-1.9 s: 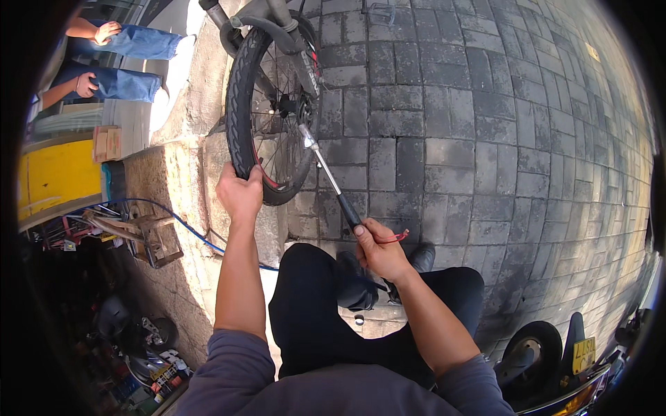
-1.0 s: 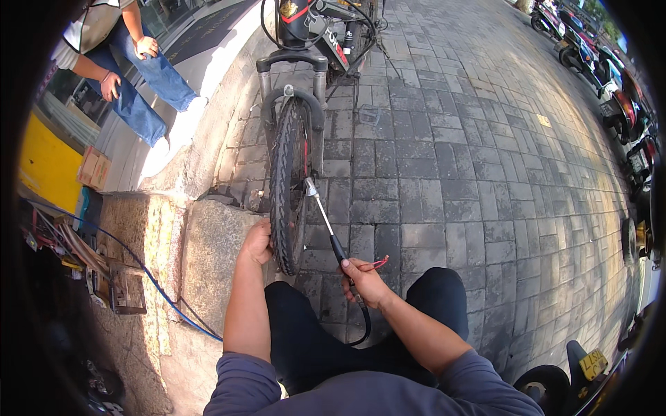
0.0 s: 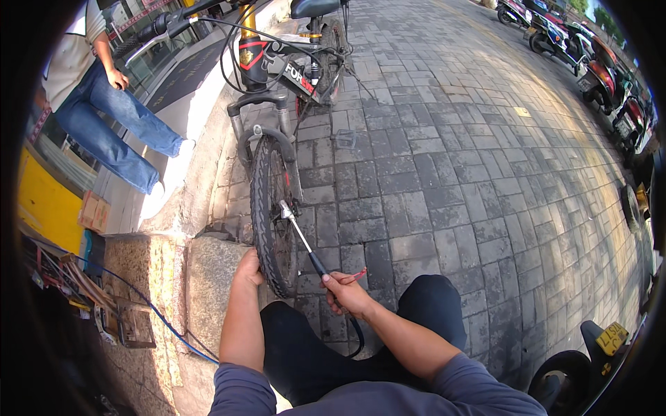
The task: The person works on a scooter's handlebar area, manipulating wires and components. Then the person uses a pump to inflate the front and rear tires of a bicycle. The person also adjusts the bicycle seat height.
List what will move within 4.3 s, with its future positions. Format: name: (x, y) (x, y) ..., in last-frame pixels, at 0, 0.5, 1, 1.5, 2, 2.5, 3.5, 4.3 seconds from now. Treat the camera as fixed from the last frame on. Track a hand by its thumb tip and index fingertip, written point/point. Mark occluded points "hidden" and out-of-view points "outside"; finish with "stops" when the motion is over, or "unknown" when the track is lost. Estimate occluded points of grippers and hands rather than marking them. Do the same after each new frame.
air inflator wand with black handle and hose: (311, 253) (308, 254) (308, 253) (307, 252) (306, 252) (306, 253) (306, 257) (304, 266)

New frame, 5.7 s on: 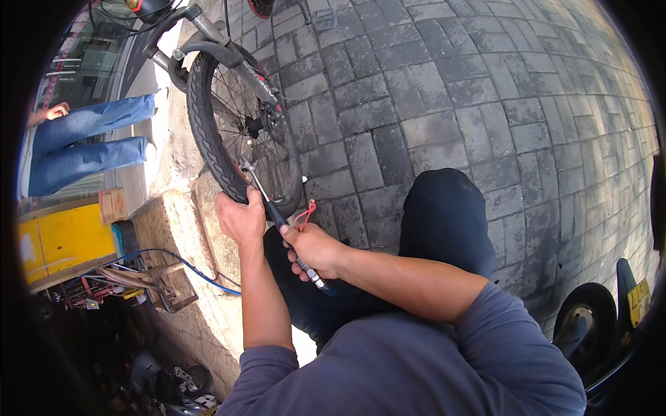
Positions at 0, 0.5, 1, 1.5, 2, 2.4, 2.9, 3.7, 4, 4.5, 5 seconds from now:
left hand: (251, 186)/(233, 198) (250, 188)/(237, 195) (253, 188)/(241, 195) (254, 187)/(241, 193) (256, 187)/(240, 193) (250, 175)/(230, 187) stops
right hand: (282, 226)/(287, 246) (276, 237)/(282, 250) (276, 249)/(286, 254) (277, 252)/(287, 251) (279, 253)/(290, 250) (278, 249)/(290, 249) (285, 256)/(295, 251) (286, 252)/(295, 249) (286, 251)/(295, 248) (286, 252)/(295, 249) (286, 245)/(296, 244)

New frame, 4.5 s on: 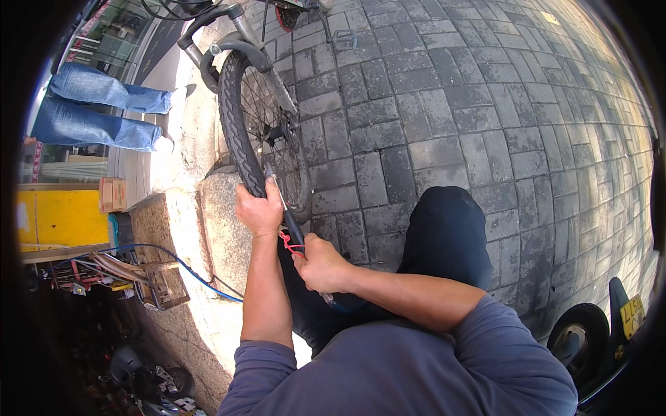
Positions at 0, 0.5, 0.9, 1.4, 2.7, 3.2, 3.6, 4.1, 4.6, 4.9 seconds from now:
air inflator wand with black handle and hose: (287, 212) (286, 210) (326, 172) (313, 182) (282, 200) (279, 203) stops
left hand: (270, 179)/(248, 185) (269, 178)/(247, 185) (261, 171)/(246, 186) (246, 169)/(238, 185) (223, 181)/(238, 184) (228, 182)/(241, 184) stops
right hand: (295, 255)/(304, 253) (296, 248)/(305, 249) (322, 206)/(326, 215) (316, 217)/(326, 236) (292, 236)/(301, 243) (286, 241)/(289, 251) (283, 242)/(289, 260) (283, 241)/(288, 253) (284, 242)/(292, 259) (283, 252)/(292, 265)

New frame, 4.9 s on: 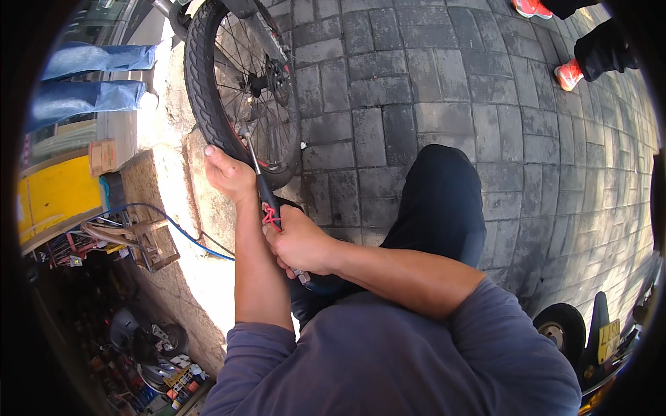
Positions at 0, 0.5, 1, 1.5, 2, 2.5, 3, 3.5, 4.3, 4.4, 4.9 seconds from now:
air inflator wand with black handle and hose: (260, 177) (261, 176) (261, 178) (304, 142) (352, 129) (349, 134) stops
left hand: (206, 148)/(226, 152) (207, 146)/(226, 151) (207, 146)/(225, 153) (212, 144)/(226, 147) (236, 142)/(238, 131) (241, 121)/(247, 119) (246, 119)/(251, 120) (246, 120)/(250, 122) (244, 120)/(252, 120) (247, 120)/(249, 122) (237, 116)/(241, 115)
right hand: (264, 228)/(274, 243) (265, 230)/(272, 236) (267, 229)/(273, 236) (300, 185)/(309, 193) (347, 165)/(354, 171) (348, 170)/(357, 177) (348, 170)/(359, 175) (349, 169)/(356, 175) (348, 169)/(356, 175) (347, 169)/(355, 173) (347, 165)/(354, 170)

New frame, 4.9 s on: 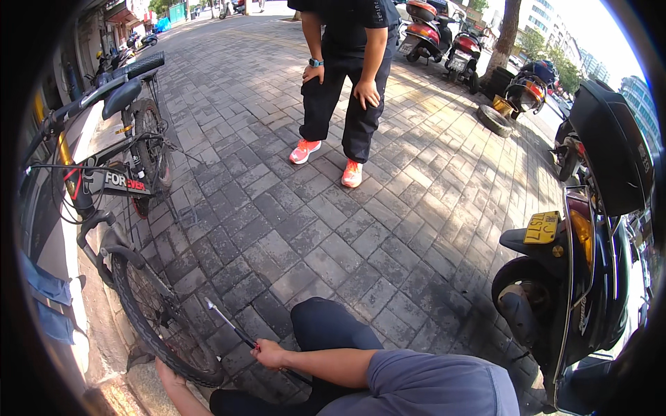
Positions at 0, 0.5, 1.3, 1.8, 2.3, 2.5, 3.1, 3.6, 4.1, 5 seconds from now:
left hand: (160, 345)/(163, 344) (164, 349)/(167, 346) (169, 342)/(173, 341) (167, 343)/(170, 339) (167, 343)/(171, 342) (165, 344)/(170, 343) (173, 349)/(178, 345) (170, 345)/(176, 341) stops

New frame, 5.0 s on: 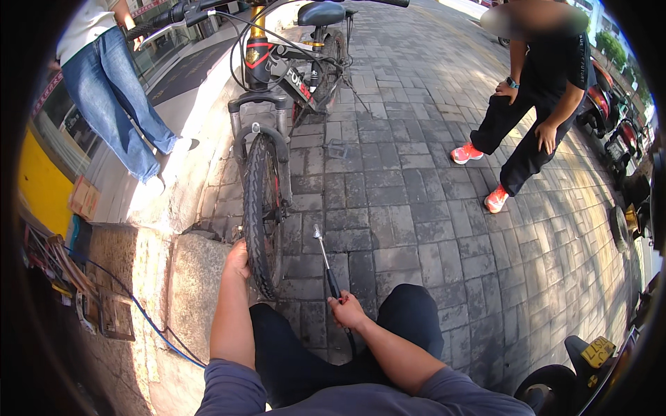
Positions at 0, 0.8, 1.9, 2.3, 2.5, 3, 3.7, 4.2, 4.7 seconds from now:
air inflator wand with black handle and hose: (329, 270) (328, 271) (334, 270) (333, 270) (335, 270) (337, 267) (318, 270) (239, 277) (227, 211)
left hand: (257, 237)/(261, 238) (255, 236)/(260, 237) (263, 239)/(265, 236) (265, 238)/(269, 233) (267, 238)/(271, 233) (268, 237)/(270, 234) (267, 276)/(262, 270) (270, 276)/(266, 284) (292, 213)/(277, 232)
right hand: (328, 299)/(334, 302) (328, 300)/(334, 303) (332, 301)/(340, 304) (332, 301)/(340, 304) (333, 300)/(340, 304) (336, 299)/(343, 302) (315, 303)/(320, 298) (310, 288)/(305, 270) (411, 216)/(408, 209)

